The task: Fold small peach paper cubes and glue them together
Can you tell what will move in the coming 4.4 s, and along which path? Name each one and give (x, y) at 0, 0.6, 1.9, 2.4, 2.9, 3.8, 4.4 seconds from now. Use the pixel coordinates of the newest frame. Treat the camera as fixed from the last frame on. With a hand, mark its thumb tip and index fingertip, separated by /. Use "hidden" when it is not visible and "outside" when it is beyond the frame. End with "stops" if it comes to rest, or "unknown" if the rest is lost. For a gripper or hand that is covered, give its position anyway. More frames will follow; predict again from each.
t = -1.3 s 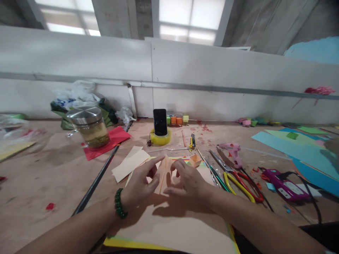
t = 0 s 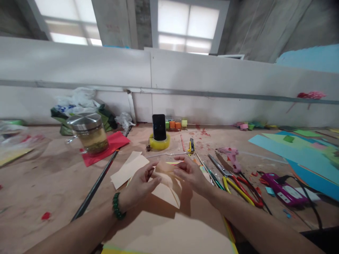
small folded peach paper: (167, 180) (166, 188) (163, 185) (166, 184) (166, 186) (166, 183) (167, 193)
left hand: (165, 178)/(165, 166) (165, 176)/(160, 182) (159, 179)/(161, 170) (158, 187)/(159, 192) unknown
right hand: (172, 172)/(174, 161) (171, 178)/(171, 163) (178, 187)/(167, 187) (176, 183)/(172, 183) (185, 189)/(188, 198) (176, 175)/(173, 176) (178, 180)/(172, 173)

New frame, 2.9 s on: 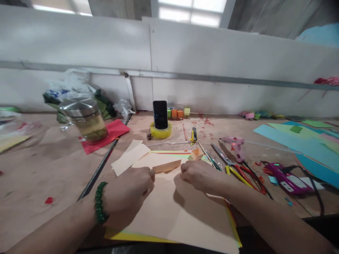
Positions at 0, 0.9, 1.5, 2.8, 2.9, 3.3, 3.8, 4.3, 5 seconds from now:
small folded peach paper: (167, 171) (167, 170) (168, 179) (164, 176) (166, 176) (165, 165) (166, 167) (170, 170) (163, 187)
right hand: (186, 175)/(189, 184) (178, 162)/(174, 163) (179, 166)/(173, 160) (178, 177)/(172, 177) (173, 184)/(169, 176) (177, 173)/(169, 172) (183, 180)/(186, 189) (177, 163)/(173, 161) (179, 172)/(172, 177)

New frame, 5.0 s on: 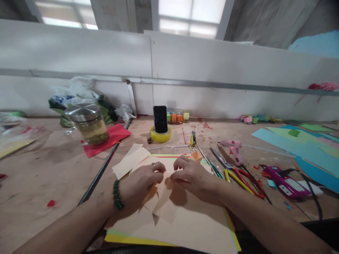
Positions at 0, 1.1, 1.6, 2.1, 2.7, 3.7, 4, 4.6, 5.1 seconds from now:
small folded peach paper: (163, 192) (163, 180) (161, 183) (164, 182) (164, 176) (167, 167) (167, 168) (168, 164) (169, 164)
left hand: (150, 179)/(158, 187) (155, 199)/(155, 205) (149, 210)/(145, 217) unknown
right hand: (179, 177)/(172, 182) (172, 192)/(167, 194) (185, 193)/(181, 196) (182, 183)/(183, 189) (172, 179)/(168, 176) (186, 166)/(176, 170) (188, 166)/(172, 168) (189, 168)/(173, 167) (181, 170)/(173, 167)

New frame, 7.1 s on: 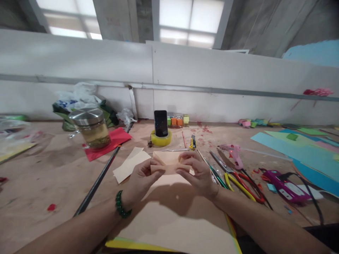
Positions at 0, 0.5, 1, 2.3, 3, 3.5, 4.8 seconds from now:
right hand: (178, 170)/(180, 168) (176, 166)/(173, 165) (174, 168)/(176, 167) (174, 171)/(174, 164) (174, 173)/(175, 169) (176, 171)/(179, 172) (179, 173)/(175, 172)

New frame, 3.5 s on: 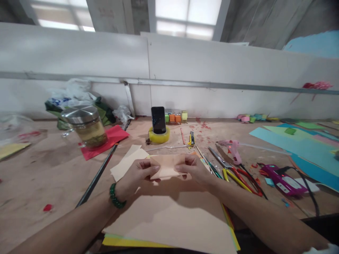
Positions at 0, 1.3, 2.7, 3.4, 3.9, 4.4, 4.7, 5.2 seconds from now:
small folded peach paper: (167, 167) (165, 165) (168, 167) (165, 171) (165, 171) (165, 170) (165, 171) (167, 178)
left hand: (163, 167)/(159, 173) (160, 166)/(158, 168) (159, 166)/(156, 168) (161, 166)/(158, 167) (161, 170)/(159, 162) (164, 173)/(161, 160) (163, 171)/(159, 157) (172, 179)/(167, 162)
right hand: (174, 168)/(177, 169) (176, 171)/(173, 170) (171, 175)/(164, 160) (175, 177)/(164, 174) (181, 178)/(165, 177) (181, 180)/(168, 181) (181, 178)/(174, 182) (166, 186)/(171, 192)

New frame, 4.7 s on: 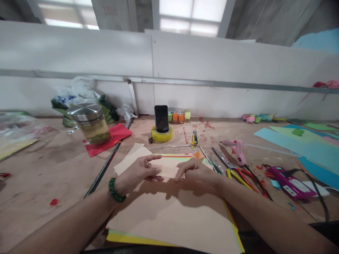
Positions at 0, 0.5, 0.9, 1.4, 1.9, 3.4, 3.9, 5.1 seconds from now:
small folded peach paper: (168, 169) (170, 177) (170, 179) (172, 182) (173, 182) (173, 183) (172, 178) (172, 184)
left hand: (166, 170)/(162, 155) (175, 179)/(170, 161) (171, 174)/(165, 188) (173, 182)/(168, 195) (172, 183)/(170, 195) (173, 186)/(166, 181) (173, 177)/(164, 180) (169, 179)/(163, 187)
right hand: (185, 177)/(178, 182) (169, 185)/(173, 191) (172, 185)/(181, 188) (174, 190)/(178, 193) (175, 190)/(178, 194) (175, 186)/(184, 190) (174, 182)/(185, 183) (172, 186)/(182, 191)

